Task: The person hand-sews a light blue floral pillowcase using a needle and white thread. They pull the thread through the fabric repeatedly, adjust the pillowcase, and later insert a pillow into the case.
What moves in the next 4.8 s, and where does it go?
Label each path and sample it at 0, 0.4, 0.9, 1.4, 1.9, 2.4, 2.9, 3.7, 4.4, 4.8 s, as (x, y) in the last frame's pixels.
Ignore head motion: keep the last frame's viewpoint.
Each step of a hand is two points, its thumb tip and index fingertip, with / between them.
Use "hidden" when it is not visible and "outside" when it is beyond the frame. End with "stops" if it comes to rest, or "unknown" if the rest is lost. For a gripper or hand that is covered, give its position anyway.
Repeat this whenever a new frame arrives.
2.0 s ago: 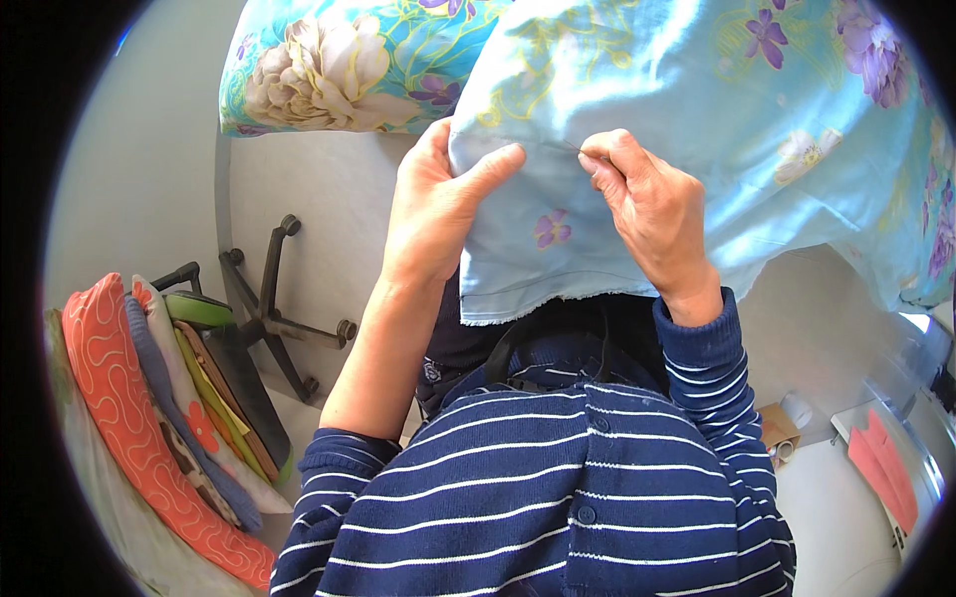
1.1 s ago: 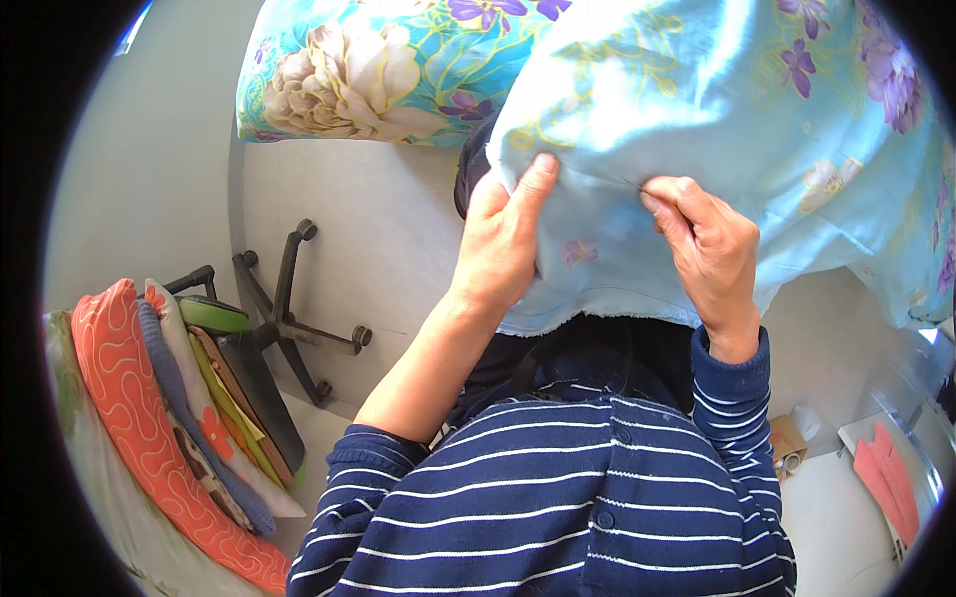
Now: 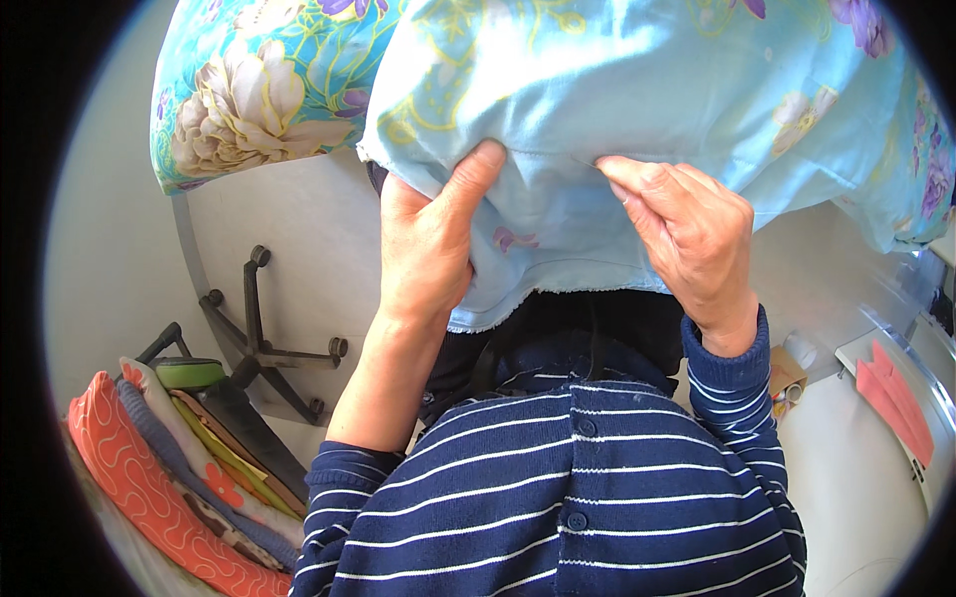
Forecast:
sewing needle with white thread: (592, 164) (597, 173) (562, 166) (564, 169) (557, 168) (554, 167) (537, 159) (560, 166) (557, 165) (551, 161)
right hand: (630, 190)/(615, 167) (635, 201)/(620, 178) (614, 199)/(590, 168) (616, 213)/(603, 183) (608, 208)/(593, 178) (608, 206)/(597, 182) (575, 187)/(559, 163) (603, 186)/(593, 172) (594, 185)/(585, 167) (587, 165)/(580, 153)

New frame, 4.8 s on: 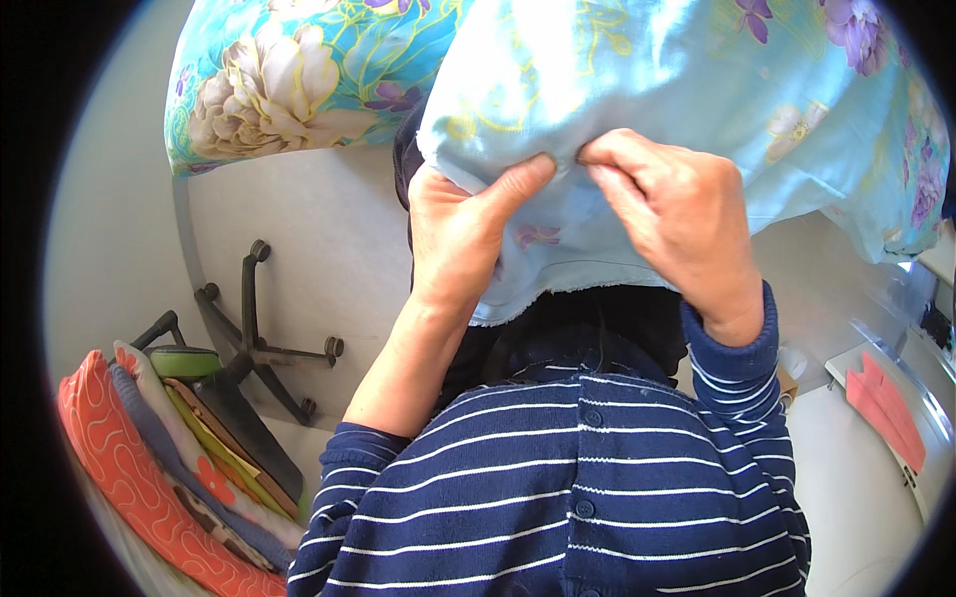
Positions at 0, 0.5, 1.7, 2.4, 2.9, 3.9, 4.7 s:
light blue floral pillowcase: (669, 119) (660, 115) (681, 104) (712, 104) (661, 106) (656, 110) (650, 114)
sewing needle with white thread: (577, 161) (585, 157) (560, 158) (945, 406) (669, 194) (573, 159) (549, 157)
left hand: (545, 165)/(526, 124) (534, 157)/(524, 114) (562, 159)/(552, 117) (579, 162)/(566, 109) (488, 135)/(471, 112) (504, 151)/(478, 120) (506, 150)/(482, 125)
right hand: (608, 167)/(603, 156) (614, 167)/(607, 151) (593, 170)/(570, 143) unknown

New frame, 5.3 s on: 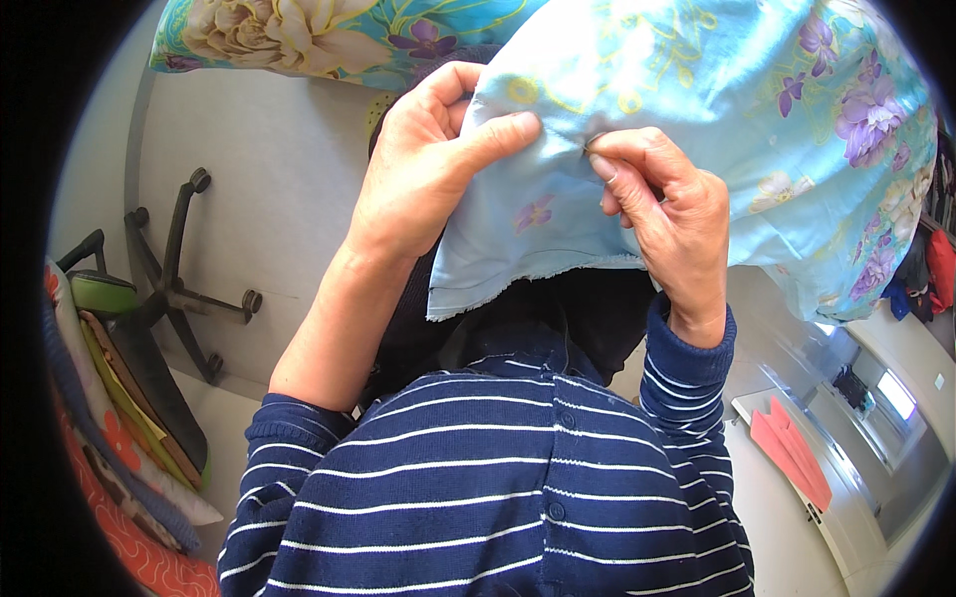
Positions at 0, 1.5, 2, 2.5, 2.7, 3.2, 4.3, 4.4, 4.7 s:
light blue floral pillowcase: (696, 146) (734, 161) (726, 167) (720, 157) (730, 157) (738, 164) (726, 163) stops
sewing needle with white thread: (586, 148) (500, 92) (923, 446) (781, 412) (759, 274) (588, 138) (800, 393) (805, 375) (653, 179)
left hand: (535, 119)/(521, 87) (532, 115)/(521, 87) (531, 105)/(518, 78) (508, 99)/(493, 73) (515, 102)/(500, 76) (528, 107)/(512, 80) (486, 85)/(466, 73) (483, 85)/(464, 73) (446, 75)/(458, 73)
right hand: (601, 163)/(600, 151) (527, 134)/(497, 117) unknown

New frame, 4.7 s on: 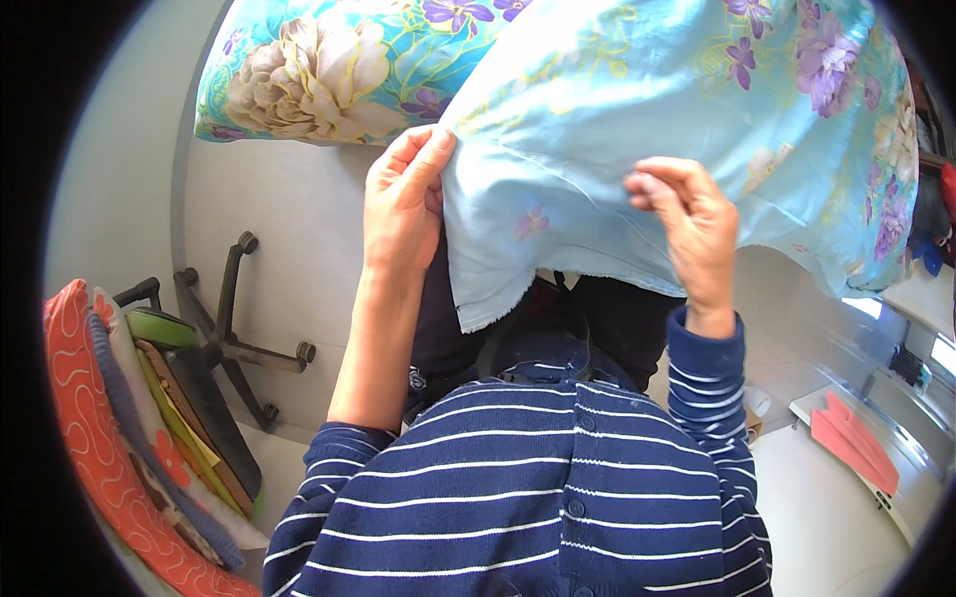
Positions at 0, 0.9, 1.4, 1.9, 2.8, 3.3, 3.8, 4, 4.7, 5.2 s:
light blue floral pillowcase: (675, 146) (635, 127) (639, 133) (640, 123) (620, 110) (620, 113) (617, 124) stops
sewing needle with white thread: (627, 179) (542, 157) (540, 155) (539, 160) (518, 124) (518, 130) (519, 156) (514, 158) (507, 156) (502, 152)
left hand: (448, 129)/(458, 126) (470, 140)/(455, 128) (473, 141)/(471, 121) (468, 151)/(466, 135) (455, 133)/(469, 124) stops
right hand: (663, 184)/(656, 168) (556, 167)/(557, 165) (551, 161)/(552, 155) (552, 164)/(552, 159) (532, 136)/(533, 128) (531, 139)/(534, 131) (538, 169)/(535, 157) (532, 172)/(530, 160) (530, 167)/(520, 154) (526, 169)/(515, 154)

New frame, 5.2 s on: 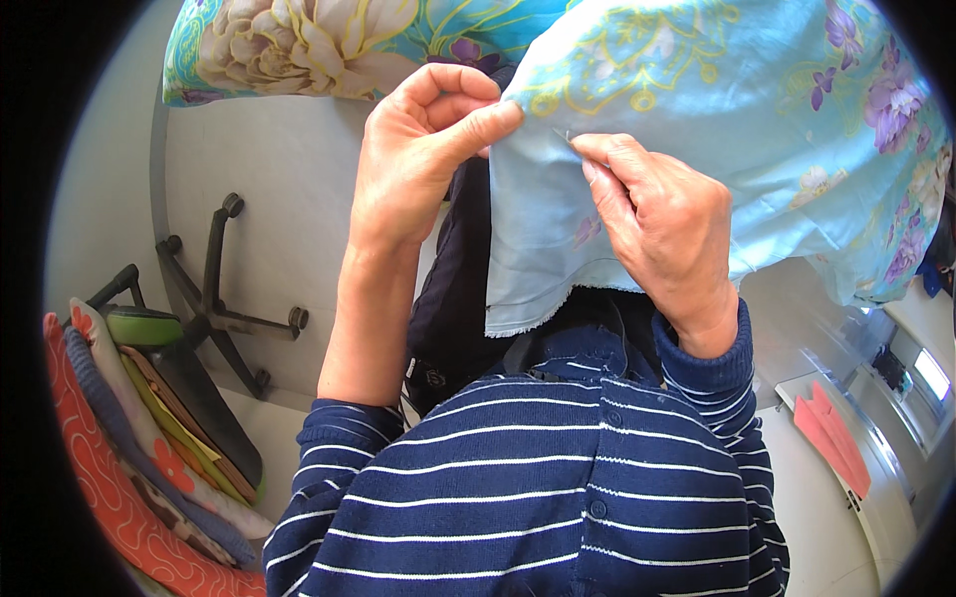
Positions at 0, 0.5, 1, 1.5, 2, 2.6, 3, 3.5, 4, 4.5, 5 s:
light blue floral pillowcase: (717, 143) (737, 134) (724, 131) (737, 123) (740, 111) (744, 118) (748, 128) (759, 146) (759, 159) (759, 178) (754, 178)
sewing needle with white thread: (569, 139) (562, 128) (569, 137) (579, 138) (581, 138) (579, 142) (554, 121) (532, 116) (465, 126) (397, 107) (530, 103)
left hand: (512, 109)/(493, 89) (535, 124)/(512, 99) (517, 112)/(495, 91) (527, 113)/(520, 92) (540, 116)/(526, 100) (543, 123)/(523, 108) (531, 116)/(512, 106) (530, 114)/(510, 102) (525, 100)/(499, 93) (491, 100)/(487, 76) (530, 111)/(503, 97)
right hand: (597, 164)/(587, 144) (585, 144)/(584, 140) (595, 150)/(588, 140) (604, 151)/(594, 141) (600, 144)/(592, 139) (587, 140)/(588, 139) (572, 132)/(577, 106) (565, 139)/(557, 108) (522, 149)/(495, 137) (448, 146)/(422, 136) (557, 118)/(560, 104)

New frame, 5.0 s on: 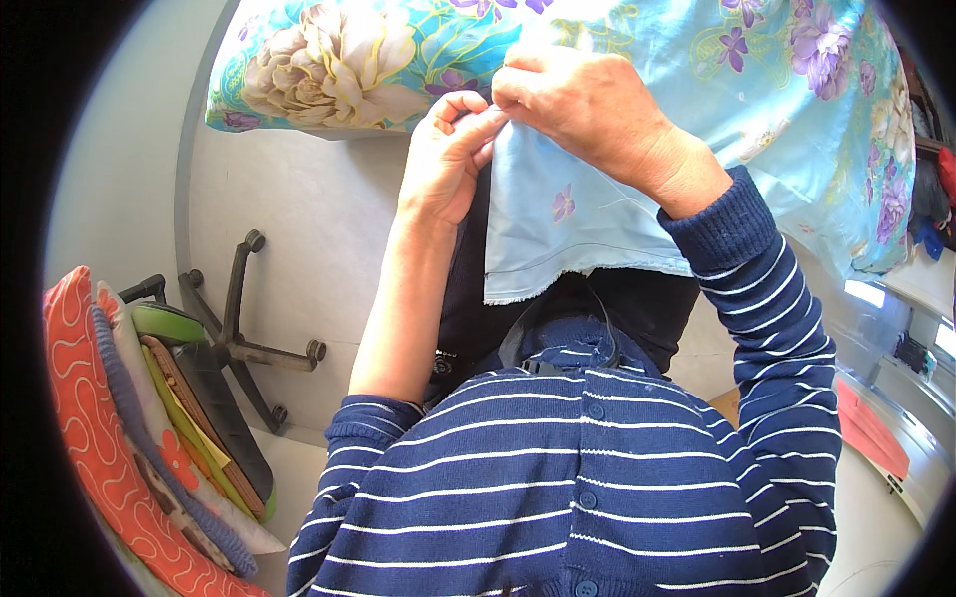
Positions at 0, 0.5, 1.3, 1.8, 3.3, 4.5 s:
light blue floral pillowcase: (684, 128) (681, 131) (675, 131) (672, 132) (661, 119) (665, 98)
sewing needle with white thread: (494, 99) (425, 37) (409, 41) (941, 344) (684, 284) (594, 153)
left hand: (500, 112)/(479, 106) (499, 106)/(476, 103) (490, 110)/(461, 112) (474, 99)/(441, 109) (467, 109)/(431, 125) (470, 109)/(432, 122)
right hand: (514, 107)/(515, 96) (452, 47)/(444, 33) outside unknown

